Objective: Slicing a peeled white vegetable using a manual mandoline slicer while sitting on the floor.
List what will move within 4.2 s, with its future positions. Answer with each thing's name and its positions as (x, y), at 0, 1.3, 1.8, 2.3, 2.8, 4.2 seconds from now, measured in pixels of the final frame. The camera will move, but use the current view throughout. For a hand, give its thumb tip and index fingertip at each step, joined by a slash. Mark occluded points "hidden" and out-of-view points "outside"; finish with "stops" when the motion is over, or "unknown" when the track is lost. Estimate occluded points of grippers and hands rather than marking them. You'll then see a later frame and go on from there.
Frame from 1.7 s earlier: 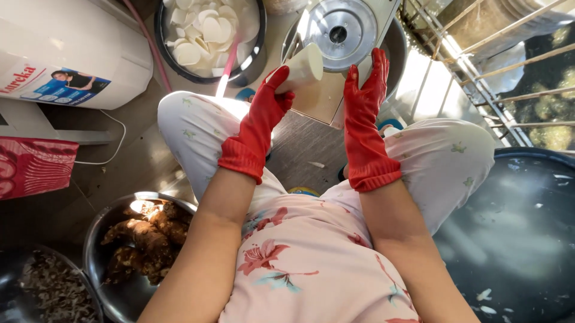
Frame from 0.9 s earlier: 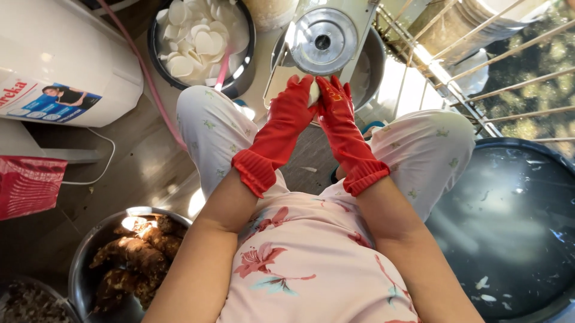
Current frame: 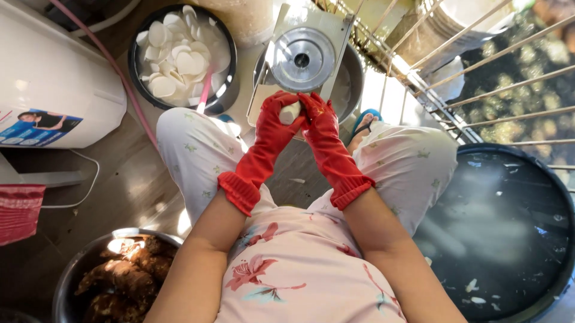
peeled white vegetable: (290, 112) (294, 114) (293, 119) (290, 115) (303, 74) (303, 86)
left hand: (305, 119)/(297, 97) (307, 119)/(303, 102) (306, 120)/(300, 103) (303, 122)/(297, 101) (313, 81)/(310, 61) (318, 87)/(314, 72)
right hand: (301, 117)/(299, 95) (314, 87)/(337, 87) (310, 83)/(338, 82) (313, 88)/(339, 80) (315, 88)/(340, 79) (319, 84)/(343, 80)

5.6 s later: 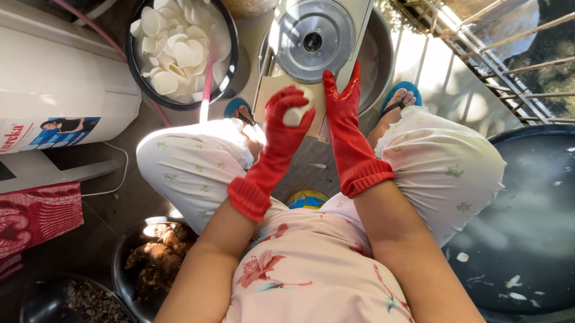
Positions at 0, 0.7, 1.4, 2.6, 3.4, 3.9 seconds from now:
peeled white vegetable: (296, 113) (306, 80) (310, 59) (309, 53) (300, 102) (301, 100)
left hand: (313, 112)/(305, 100) (322, 80)/(313, 66) (324, 65)/(314, 49) (324, 59)/(313, 45) (279, 121)/(298, 92) (298, 122)/(304, 95)

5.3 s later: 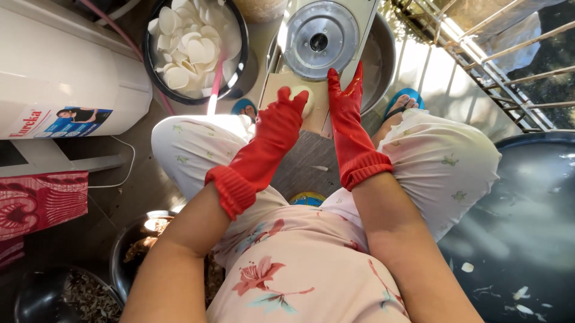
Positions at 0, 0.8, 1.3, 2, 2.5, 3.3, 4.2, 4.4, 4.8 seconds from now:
peeled white vegetable: (303, 101) (311, 70) (306, 96) (298, 98) (321, 52) (303, 99) (327, 52) (321, 66) (326, 49)
left hand: (306, 106)/(303, 90) (310, 84)/(312, 58) (299, 107)/(307, 86) (283, 118)/(297, 92) (309, 66)/(321, 39) (300, 106)/(303, 83) (318, 65)/(325, 37) (317, 76)/(317, 47) (319, 67)/(320, 39)

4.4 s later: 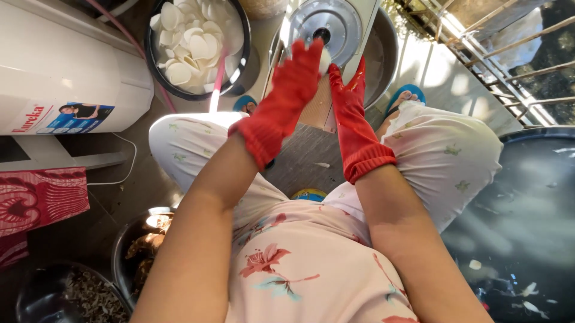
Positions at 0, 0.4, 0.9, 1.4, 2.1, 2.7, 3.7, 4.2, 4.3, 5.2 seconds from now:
peeled white vegetable: (321, 60) (326, 43) (315, 76) (306, 91) (311, 79) (310, 85) (322, 49) (303, 86) (304, 86) (310, 70)
left hand: (317, 70)/(317, 41) (319, 61)/(320, 32) (308, 89)/(311, 60) (301, 103)/(304, 76) (306, 92)/(305, 65) (306, 96)/(306, 71) (318, 59)/(318, 33) (289, 101)/(301, 73) (295, 99)/(303, 73) (300, 86)/(314, 60)

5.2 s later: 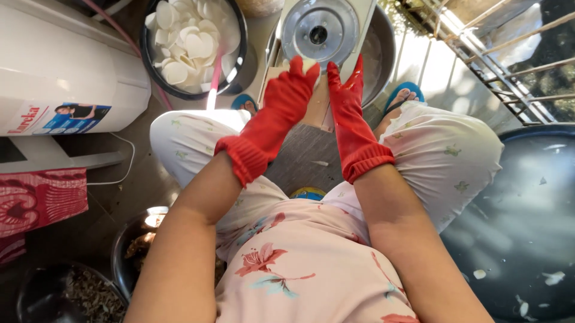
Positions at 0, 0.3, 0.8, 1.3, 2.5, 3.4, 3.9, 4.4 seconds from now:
peeled white vegetable: (309, 71) (304, 82) (306, 85) (321, 57) (317, 51) (312, 67) (303, 88) (303, 84)
left hand: (299, 87)/(313, 61) (316, 88)/(303, 60) (319, 90)/(304, 72) (334, 61)/(322, 41) (330, 60)/(319, 40) (325, 71)/(315, 51) (317, 91)/(306, 72) (317, 87)/(307, 69)

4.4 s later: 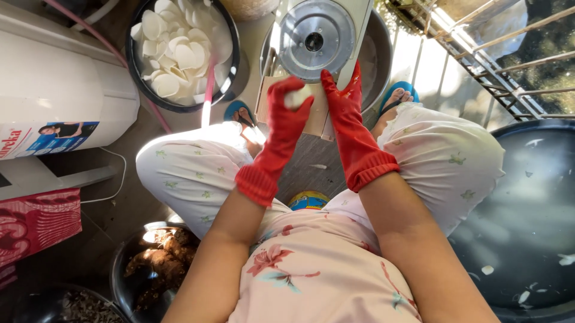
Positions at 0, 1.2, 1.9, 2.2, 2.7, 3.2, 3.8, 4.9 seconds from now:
peeled white vegetable: (297, 97) (298, 94) (315, 60) (299, 94) (307, 72) (313, 55) (310, 56) (315, 49)
left hand: (312, 99)/(300, 82) (304, 103)/(299, 82) (300, 79)/(314, 44) (295, 104)/(303, 79) (298, 85)/(308, 55) (298, 79)/(314, 41) (292, 81)/(312, 41) (301, 75)/(317, 35)

